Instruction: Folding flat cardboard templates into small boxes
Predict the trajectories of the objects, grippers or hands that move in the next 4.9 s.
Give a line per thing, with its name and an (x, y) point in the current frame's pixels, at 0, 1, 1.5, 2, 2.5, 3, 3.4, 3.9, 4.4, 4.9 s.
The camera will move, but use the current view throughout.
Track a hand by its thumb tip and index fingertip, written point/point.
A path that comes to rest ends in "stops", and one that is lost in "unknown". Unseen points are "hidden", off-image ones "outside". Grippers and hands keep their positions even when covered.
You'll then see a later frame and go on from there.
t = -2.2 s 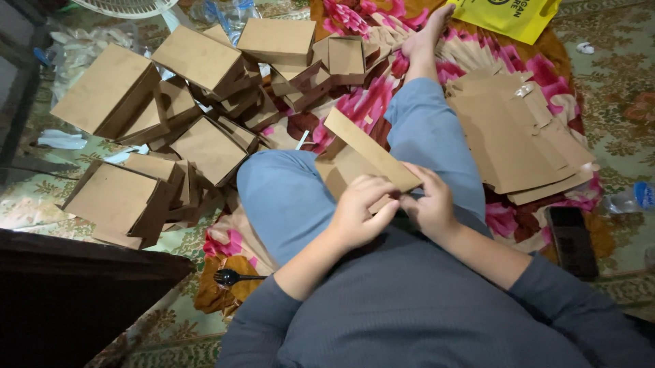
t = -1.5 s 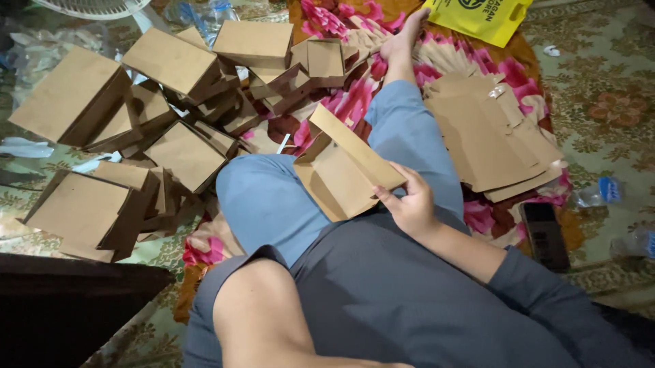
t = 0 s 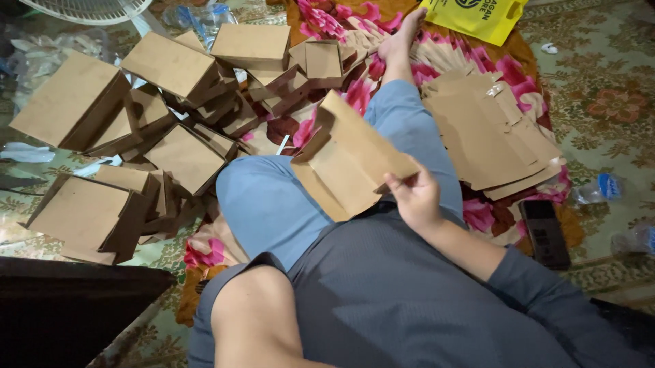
brown cardboard box: (351, 159) (365, 184) (359, 190) (360, 190) (360, 192) (360, 192) (363, 192) (364, 189) (359, 186) (324, 176)
left hand: outside (319, 168)/(333, 166) (315, 172)/(322, 163) (308, 174)/(307, 155) (311, 176)/(322, 167) (311, 185)/(325, 166) (318, 180)/(320, 164) (330, 183)/(320, 158) (334, 184)/(316, 159) (316, 196)/(283, 164)
right hand: (382, 180)/(396, 160) (396, 149)/(384, 160) (410, 161)/(398, 161) (396, 164)/(393, 153) (406, 170)/(399, 156) (406, 168)/(396, 156) (409, 161)/(398, 157) (408, 156)/(405, 156) (394, 171)/(395, 153) (403, 172)/(400, 151)

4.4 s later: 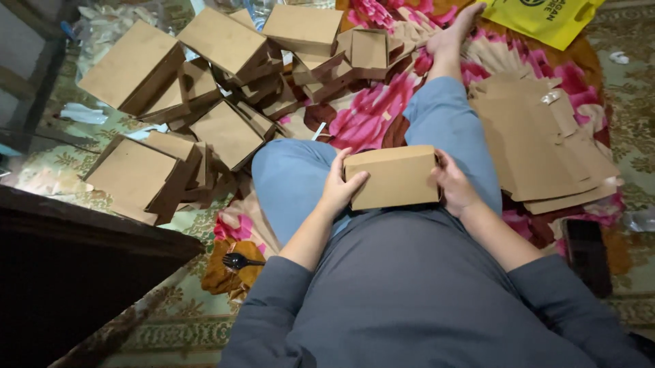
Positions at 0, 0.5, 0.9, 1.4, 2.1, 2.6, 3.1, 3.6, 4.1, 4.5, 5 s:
brown cardboard box: (392, 178) (362, 162) (39, 150) (147, 168) stops
brown cardboard box template: (527, 141) (527, 141) (527, 141) (527, 141) (527, 141) (527, 132) (385, 152) (356, 148) (385, 172) (395, 172) (400, 171)
left hand: (367, 173)/(351, 147) (349, 183)/(320, 147) (132, 178)/(108, 172) (183, 187)/(157, 163) (332, 181)/(329, 162) (373, 207)/(375, 197) (353, 168)/(347, 147) (355, 169)/(347, 170) (355, 192)/(355, 188) (330, 162)/(359, 174) (362, 176)/(365, 174)
right hand: (430, 168)/(432, 149) (439, 170)/(438, 148) (446, 166)/(443, 150) (466, 172)/(467, 160) (463, 199)/(476, 175) (536, 154)/(536, 156) (411, 189)/(407, 189) (402, 199)/(397, 188) (430, 149)/(417, 156) (424, 166)/(427, 151) (422, 166)/(417, 180)

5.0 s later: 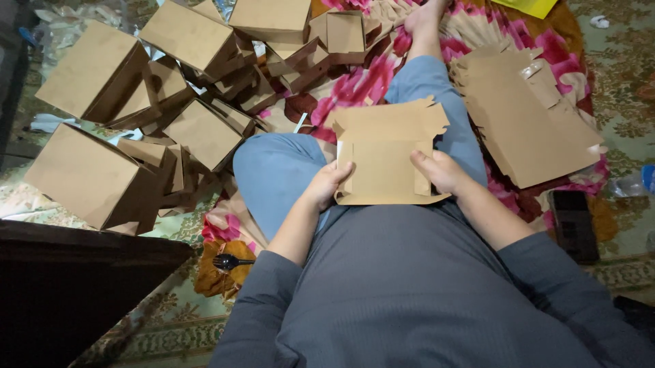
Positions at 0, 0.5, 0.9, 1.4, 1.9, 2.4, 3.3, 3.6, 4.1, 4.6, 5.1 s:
brown cardboard box template: (389, 155) (374, 146) (375, 151) (384, 140) (382, 140) (378, 137) (374, 150) (377, 154) (377, 141) stops
left hand: (352, 163)/(356, 161) (333, 152)/(337, 148) (342, 153)/(344, 148) (350, 161)/(353, 167) (356, 163)/(350, 165) (352, 166)/(340, 163) (328, 151)/(322, 139) (328, 151)/(324, 138) (345, 163)/(319, 135) (354, 169)/(358, 155) (362, 179)/(370, 168)
right hand: (414, 148)/(410, 162) (433, 136)/(410, 155) (421, 146)/(411, 151) (416, 154)/(411, 144) (408, 161)/(408, 147) (406, 161)/(411, 146) (430, 139)/(430, 131) (437, 137)/(429, 138) (431, 141)/(434, 119) (418, 156)/(415, 144) (393, 167)/(392, 162)

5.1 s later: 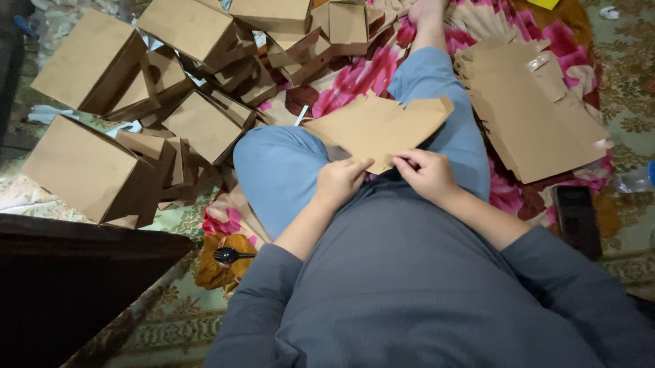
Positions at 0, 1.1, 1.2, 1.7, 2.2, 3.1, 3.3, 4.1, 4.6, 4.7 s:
brown cardboard box template: (381, 129) (347, 136) stops
left hand: (364, 172)/(372, 161) (368, 161)/(365, 160) (361, 148)/(362, 148) (386, 164)/(379, 162) (380, 153)/(377, 152) (375, 151)/(372, 150) (380, 151)/(372, 151) (378, 159)/(372, 158) stops
right hand: (395, 160)/(394, 155) (379, 170)/(377, 153) (381, 168)/(380, 146) (382, 177)/(385, 143) (380, 165)/(374, 136) (383, 152)/(386, 148) stops

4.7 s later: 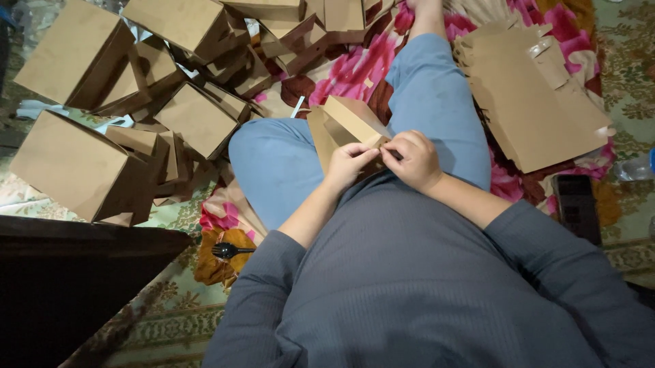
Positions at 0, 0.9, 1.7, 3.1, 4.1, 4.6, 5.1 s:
brown cardboard box template: (346, 128) (345, 126) (345, 125) (349, 122) (399, 105) (424, 90) (442, 56)
left hand: (378, 152)/(374, 150) (375, 144)/(373, 147) (372, 143)/(369, 150) (365, 143)/(361, 145) (320, 130)/(315, 123) (329, 131)/(320, 124) (327, 133)/(322, 126)
right hand: (382, 147)/(386, 146) (379, 150)/(382, 145) (378, 152)/(381, 150) (376, 154)/(385, 134) (452, 101)/(446, 107) (474, 96)/(459, 100) (535, 74)/(492, 62)

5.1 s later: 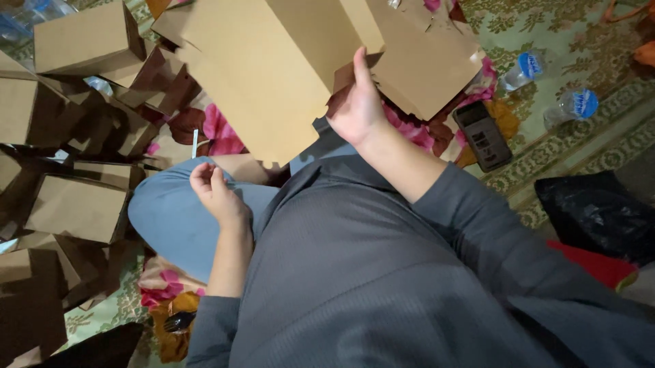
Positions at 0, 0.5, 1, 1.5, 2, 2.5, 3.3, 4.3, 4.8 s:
brown cardboard box template: (271, 61) (282, 172) (311, 175) (310, 168) (293, 155) (232, 123) (267, 114) (303, 100) (291, 100)
left hand: (216, 171)/(207, 166) (228, 170)/(207, 155) (248, 157)/(221, 143) (256, 158)/(257, 153) (225, 160)/(225, 154) (234, 170)/(227, 166) (256, 171)/(271, 182) (281, 184)/(267, 165) (274, 179)/(272, 176)
right hand: (362, 47)/(322, 47) (298, 129)/(297, 124) (323, 131)/(322, 133) (310, 120)/(303, 130) (320, 103)/(299, 120) (335, 98)/(298, 109) (300, 156)/(298, 151) (320, 119)/(324, 122) (287, 169)/(282, 152)

